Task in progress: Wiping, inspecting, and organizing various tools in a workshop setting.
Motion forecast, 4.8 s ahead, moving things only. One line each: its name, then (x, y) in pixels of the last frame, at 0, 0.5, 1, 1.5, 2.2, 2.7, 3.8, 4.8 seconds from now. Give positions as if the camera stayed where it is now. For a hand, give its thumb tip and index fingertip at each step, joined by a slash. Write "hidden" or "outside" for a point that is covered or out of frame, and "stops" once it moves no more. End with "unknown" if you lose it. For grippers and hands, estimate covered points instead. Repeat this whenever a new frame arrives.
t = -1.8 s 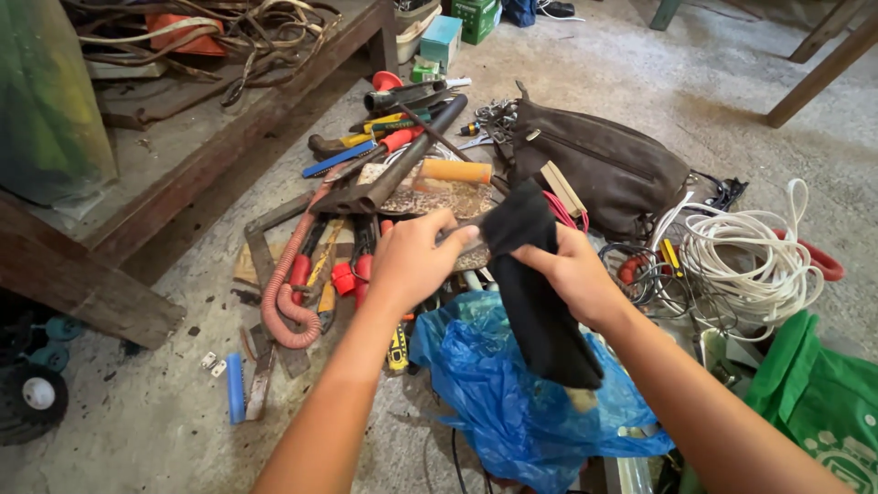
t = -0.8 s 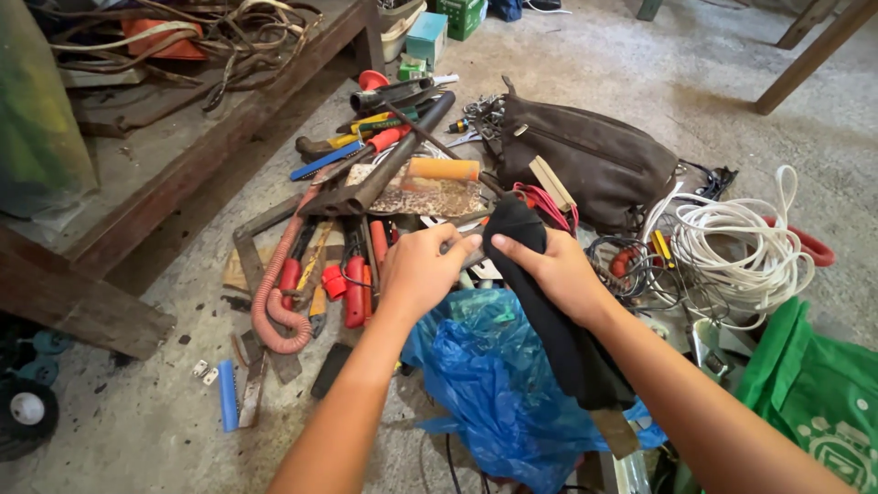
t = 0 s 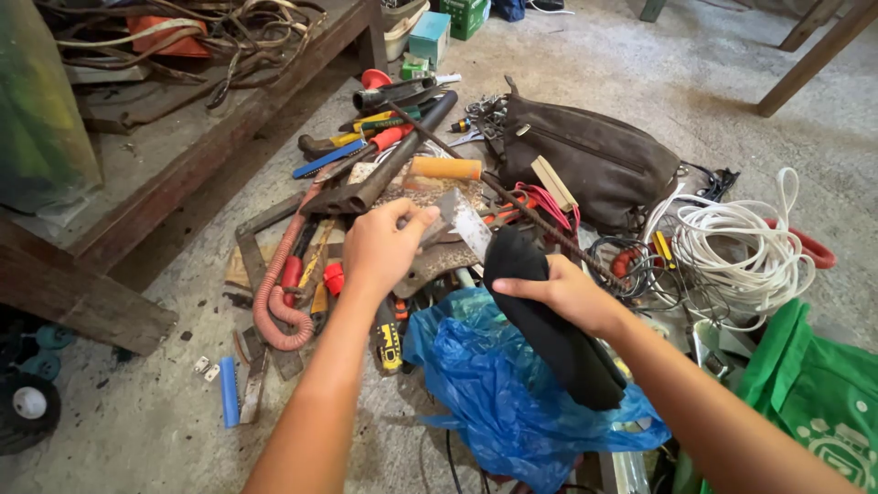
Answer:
black cloth: (551, 321) (566, 332) (572, 310) (574, 246) (533, 261) (574, 267) (649, 205) (558, 285)
metal try square: (469, 226) (447, 223) (446, 223) (410, 161) (497, 209) (527, 175) (447, 145) (488, 235)
left hand: (435, 209)/(423, 224) (400, 200)/(390, 216) (387, 191)/(381, 215) (345, 143)/(339, 163) (496, 222)/(494, 199) (508, 239)/(520, 223) (432, 155)/(451, 160) (479, 223)/(483, 238)
right hand: (501, 289)/(509, 300) (512, 305)/(519, 308) (546, 235)/(537, 262) (607, 207)/(570, 201) (522, 250)/(506, 230) (575, 186)/(584, 186) (712, 163)/(699, 160) (530, 255)/(523, 257)

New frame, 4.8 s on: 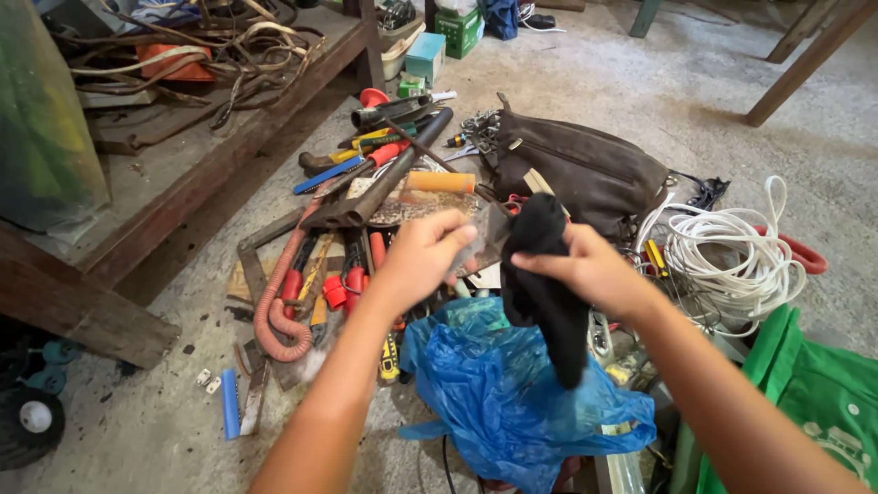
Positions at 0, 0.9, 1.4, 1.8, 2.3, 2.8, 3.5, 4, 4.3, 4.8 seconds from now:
black cloth: (549, 285) (562, 293) (594, 232) (539, 301) (536, 319) (540, 300) (541, 285) (529, 288) (527, 305) (537, 298)
metal try square: (480, 240) (463, 241) (483, 239) (472, 275) (414, 292) (499, 191) (485, 258) (469, 193) (507, 206) (514, 209)
left hand: (471, 229)/(476, 244) (465, 225)/(473, 237) (478, 233)/(482, 243) (498, 259)/(505, 267) (488, 276)/(478, 281) (498, 249)/(487, 247) (478, 255)/(461, 287) (499, 278)/(482, 259) (501, 307)/(491, 289) (519, 325)/(491, 307)
right hand: (520, 257)/(515, 260) (525, 241)/(537, 264) (618, 187)/(565, 173) (507, 232)/(508, 255) (498, 279)/(488, 276) (564, 216)/(562, 224) (579, 196)/(547, 187) (564, 217)/(533, 221) (521, 288)/(505, 272) (519, 250)/(516, 251)

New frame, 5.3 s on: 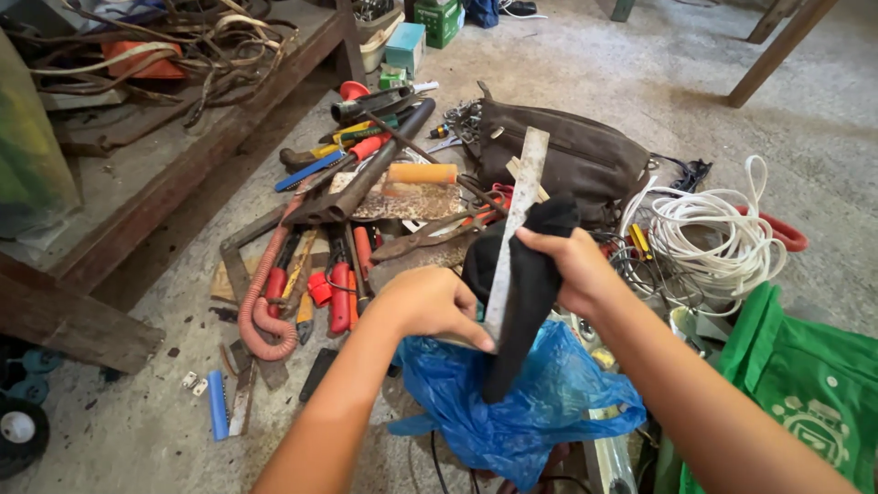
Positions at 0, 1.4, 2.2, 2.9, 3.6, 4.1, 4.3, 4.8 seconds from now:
black cloth: (527, 295) (573, 280) (572, 285) (556, 266) (552, 252) (568, 236) (534, 239) (480, 239)
metal try square: (510, 254) (508, 289) (515, 289) (499, 259) (506, 246) (506, 246) (513, 236) (474, 207)
left hand: (486, 351)/(457, 329) (492, 303)/(456, 299) (484, 303)/(440, 310) (445, 286)/(420, 302) (450, 275)/(433, 301) (465, 248)/(452, 297) (463, 247)/(462, 290) (407, 237)/(413, 271)
right hand: (523, 230)/(516, 227) (587, 203)/(583, 209) (624, 215)/(605, 223) (639, 195)/(593, 196) (636, 182)/(595, 188) (688, 189)/(624, 189) (608, 187)/(551, 199) (496, 214)/(488, 207)

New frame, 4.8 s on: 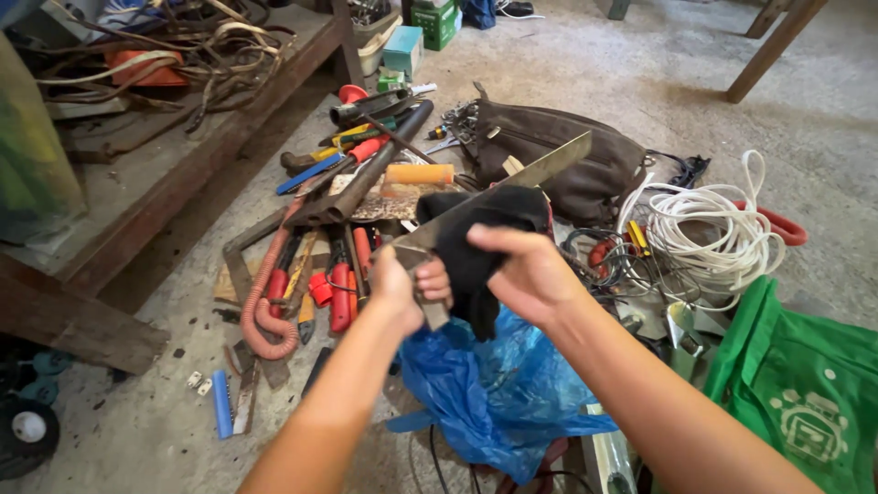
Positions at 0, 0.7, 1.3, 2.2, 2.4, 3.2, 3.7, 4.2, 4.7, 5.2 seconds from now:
black cloth: (477, 240) (519, 284) (460, 236) (460, 236) (460, 236) (460, 236) (460, 236) hidden hidden hidden
metal try square: (473, 209) (350, 210) (298, 106) hidden hidden hidden hidden hidden hidden hidden
left hand: (408, 239)/(414, 273) (308, 229)/(287, 267) (231, 122)/(202, 186) unknown
right hand: (493, 215)/(485, 209) (511, 259)/(511, 242) (423, 82)/outside unknown

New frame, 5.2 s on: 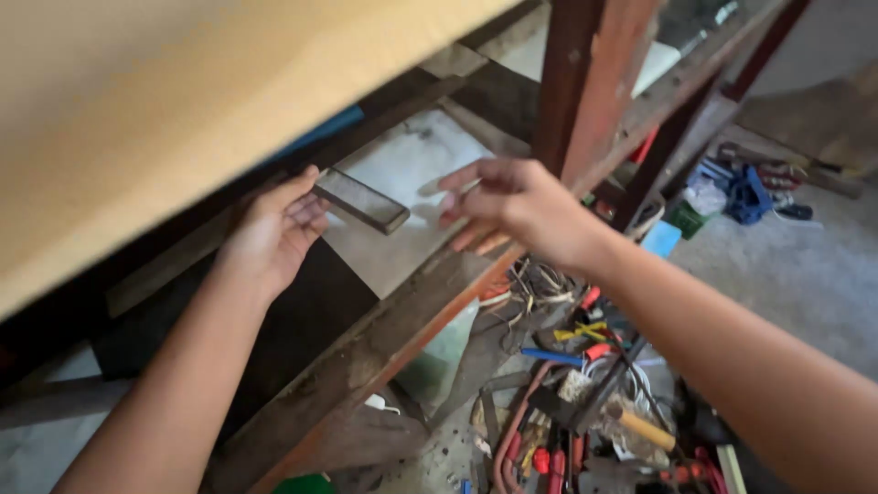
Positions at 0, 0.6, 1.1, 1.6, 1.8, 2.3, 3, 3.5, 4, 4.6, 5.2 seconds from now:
metal try square: (350, 195) (298, 304) outside outside outside outside outside outside outside hidden hidden
left hand: (311, 173)/(309, 179) (276, 325)/(269, 306) outside outside outside outside outside outside outside outside/(500, 491) (593, 479)/(586, 479)
right hand: (459, 204)/(442, 195) (347, 288)/(340, 291) (122, 444)/(122, 445) outside outside outside outside outside outside (626, 467)/(606, 447) outside

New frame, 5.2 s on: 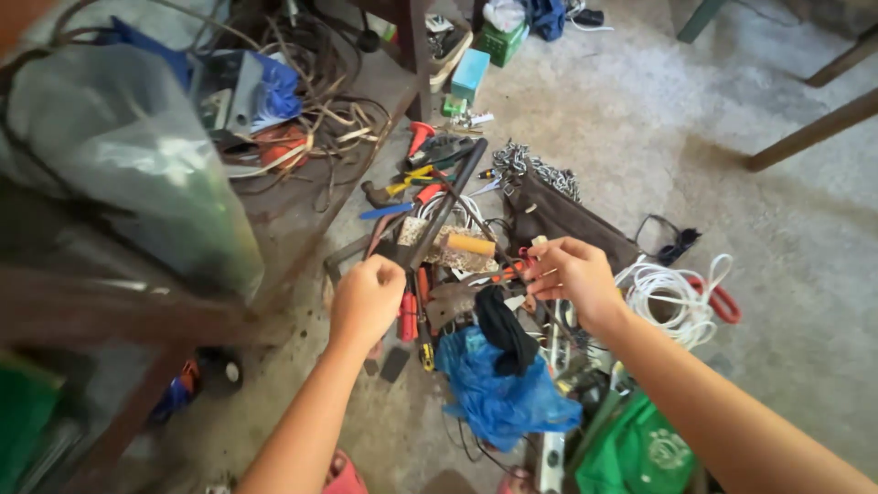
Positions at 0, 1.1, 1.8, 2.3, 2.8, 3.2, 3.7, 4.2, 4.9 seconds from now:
black cloth: (505, 329) (505, 329) (503, 326) (513, 318) (515, 293) (522, 291) (521, 289) (522, 282) (472, 281)
rusty metal shears: (464, 285) (464, 285) (464, 285) (464, 285) (459, 283) (469, 278) (474, 276) (463, 281) (471, 259)
left hand: (399, 271)/(397, 276) (419, 261)/(413, 246) (411, 265)/(411, 249) (435, 276)/(434, 269) (441, 277)/(443, 270) (462, 289)/(462, 268) (466, 290)/(463, 273) (445, 298)/(444, 274) (458, 280)/(449, 261)
right hand: (547, 251)/(534, 251) (481, 257)/(474, 256) (475, 292)/(484, 280) (504, 300)/(508, 295) (525, 261)/(523, 264) (535, 265)/(534, 265) (539, 261)/(537, 262) (556, 265)/(545, 257) (499, 265)/(479, 254)

